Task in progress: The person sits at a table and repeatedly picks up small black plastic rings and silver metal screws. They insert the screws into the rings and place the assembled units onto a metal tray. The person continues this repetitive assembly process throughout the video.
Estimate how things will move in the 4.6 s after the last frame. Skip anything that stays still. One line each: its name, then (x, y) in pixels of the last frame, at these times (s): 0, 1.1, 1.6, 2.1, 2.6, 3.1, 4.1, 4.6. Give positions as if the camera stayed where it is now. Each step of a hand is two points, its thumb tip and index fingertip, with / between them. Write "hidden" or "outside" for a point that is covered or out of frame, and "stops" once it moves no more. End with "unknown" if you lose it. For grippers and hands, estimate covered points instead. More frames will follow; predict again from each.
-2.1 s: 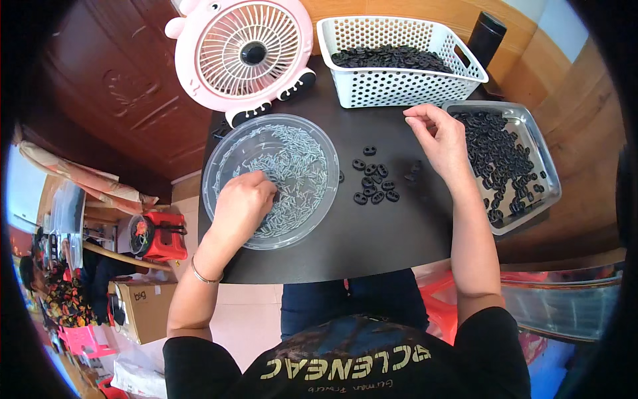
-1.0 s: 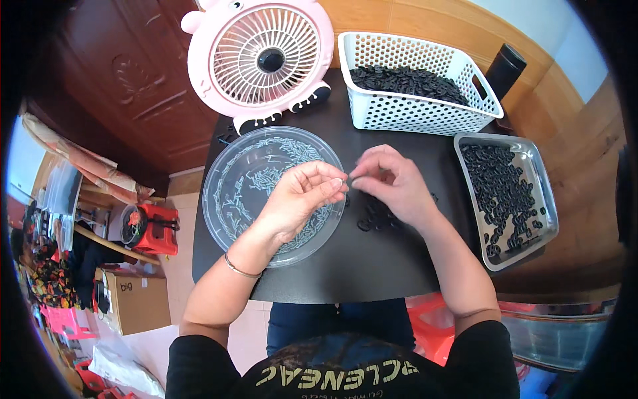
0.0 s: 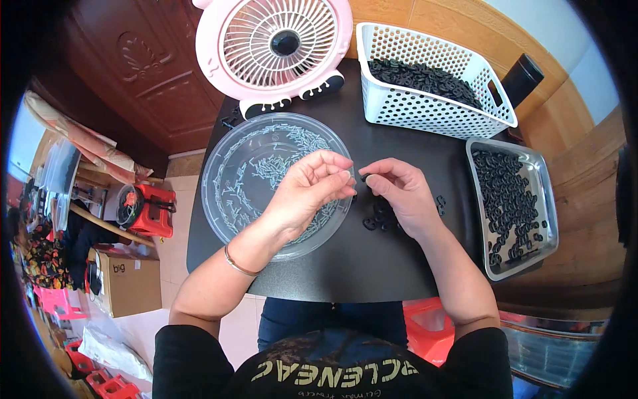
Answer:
small black plastic insert: (364, 177) (361, 177) (361, 173) (357, 175) (361, 174) (377, 160) (385, 154) (385, 157)
left hand: (347, 173)/(349, 165) (352, 181)/(350, 156) (347, 169)/(350, 184) (349, 175)/(348, 181) (353, 180)/(353, 176) (355, 207)/(363, 182) (342, 212)/(345, 206) (350, 209)/(355, 200)
right hand: (370, 179)/(366, 175) (365, 180)/(365, 179) (367, 176)/(364, 173) (363, 180)/(363, 179) (367, 177)/(364, 177) (381, 163)/(379, 163) (390, 156)/(386, 146) (390, 157)/(388, 148)

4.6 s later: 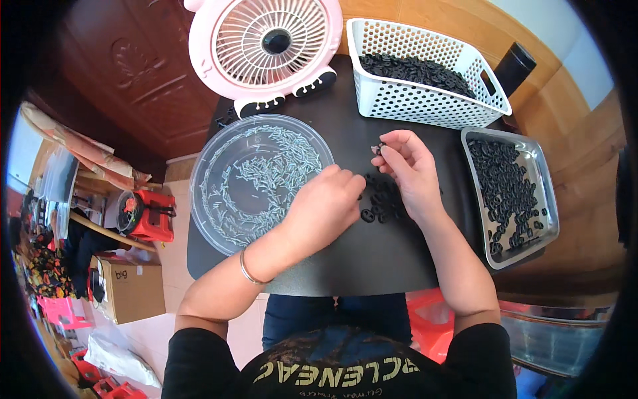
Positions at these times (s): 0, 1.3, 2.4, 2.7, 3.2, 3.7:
small black plastic insert: (380, 149) (364, 164) (362, 169) (361, 169) (361, 169) (360, 180)
black oval plastic ring: hidden (350, 164) (354, 167) (355, 168) (355, 168) (357, 180)
left hand: (347, 202)/(352, 193) (348, 173)/(347, 152) (351, 177)/(350, 158) (351, 177)/(351, 163) (351, 177)/(354, 162) (349, 175)/(348, 159)
right hand: (385, 148)/(382, 140) (370, 167)/(368, 159) (369, 170)/(368, 164) (368, 172)/(367, 165) (366, 173)/(366, 164) (358, 194)/(353, 169)

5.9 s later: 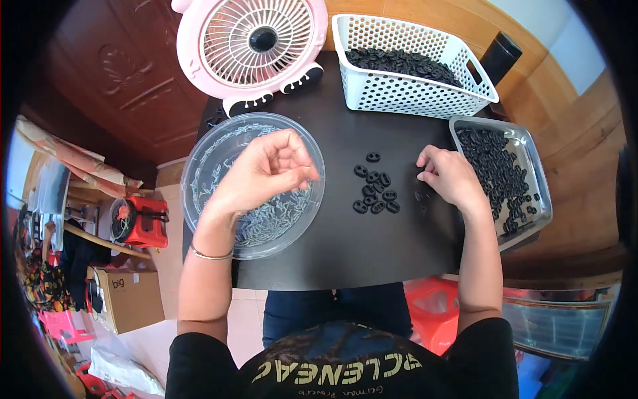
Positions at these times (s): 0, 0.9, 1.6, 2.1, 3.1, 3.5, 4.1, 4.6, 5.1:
small black plastic insert: (422, 170) (346, 154) (342, 156) (340, 157) (341, 155) (344, 152) (358, 140) (395, 139) (408, 168)
left hand: (306, 176)/(303, 165) (328, 165)/(332, 158) (328, 161)/(323, 147) (328, 162)/(324, 150) (333, 163)/(328, 149) (330, 157)/(327, 141) (332, 164)/(333, 154) (323, 228)/(334, 215) (332, 223)/(331, 222)
right hand: (426, 176)/(428, 167) (351, 158)/(351, 152) (347, 161)/(348, 157) (346, 161)/(349, 159) (345, 159)/(347, 157) (349, 156)/(349, 155) (361, 144)/(361, 143) (401, 140)/(403, 138) (431, 179)/(433, 174)

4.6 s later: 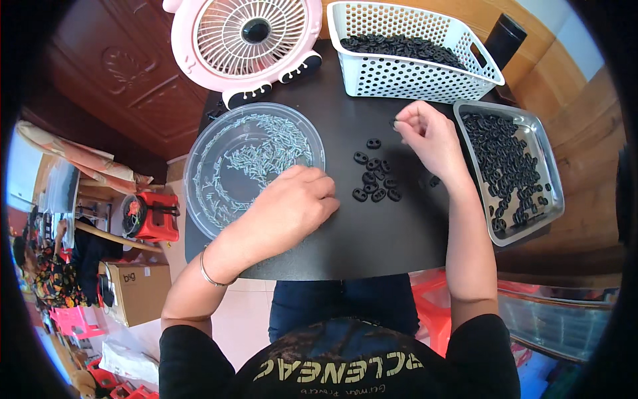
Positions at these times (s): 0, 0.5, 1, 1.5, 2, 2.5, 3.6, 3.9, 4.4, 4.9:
small black plastic insert: (396, 125) (411, 155) hidden hidden hidden hidden hidden hidden hidden hidden
small black plastic insert: hidden (429, 172) (411, 163) (338, 141) (339, 140) (338, 144) (339, 144) (341, 142) (371, 125) (366, 123)
left hand: (320, 217)/(331, 204) (331, 212)/(329, 210) (349, 166)/(353, 161) (324, 148)/(319, 127) (325, 149)/(319, 127) (327, 151)/(319, 129) (329, 150)/(327, 150) (329, 152)/(327, 147) (353, 198)/(362, 181) (349, 199)/(356, 186)
right hand: (402, 126)/(404, 124) (435, 166)/(438, 161) (419, 167)/(418, 156) (344, 141)/(343, 138) (345, 143)/(345, 141) (343, 148)/(345, 143) (344, 147)/(345, 144) (350, 138)/(346, 141) (373, 119)/(371, 117) (368, 124)/(365, 116)

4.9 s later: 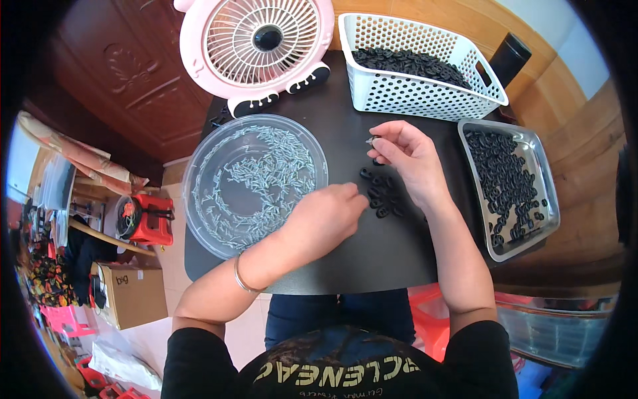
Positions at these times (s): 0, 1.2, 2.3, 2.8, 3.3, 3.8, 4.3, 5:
small black plastic insert: (375, 141) (358, 159) (358, 161) (353, 162) (354, 172) (354, 168) (431, 27) hidden
black oval plastic ring: hidden (344, 158) (350, 161) (350, 162) (352, 172) (352, 168) (431, 27) hidden
left hand: (354, 215)/(362, 203) (338, 165)/(343, 147) (344, 168)/(346, 151) (340, 165)/(346, 152) (341, 169)/(329, 162) (341, 165)/(326, 161) (337, 196)/(338, 161) (340, 213)/(353, 187)
right hand: (377, 142)/(374, 134) (363, 164)/(365, 155) (364, 165)/(366, 156) (358, 170)/(360, 153) (350, 186)/(346, 162) (347, 182)/(344, 162) (418, 38)/(432, 23) (420, 175)/(419, 166)

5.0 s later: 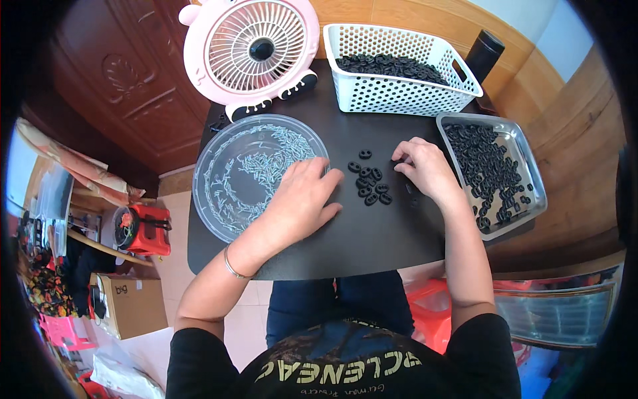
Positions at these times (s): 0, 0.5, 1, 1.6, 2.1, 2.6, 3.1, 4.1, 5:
small black plastic insert: (396, 163) (386, 149) (357, 140) (357, 145) (364, 143) (338, 153) stops
left hand: (331, 202)/(340, 177) (353, 190)/(361, 182) (270, 180)/(276, 177) (276, 191)/(274, 185) (292, 182)/(288, 175) (330, 160)/(332, 154) (328, 161)/(325, 148) (330, 169)/(326, 154) (329, 157)/(331, 159)
right hand: (403, 166)/(401, 158) (391, 152)/(392, 146) (363, 141)/(361, 135) (367, 144)/(365, 139) (374, 142)/(371, 134) (349, 160)/(342, 147) (346, 161)/(347, 154) stops

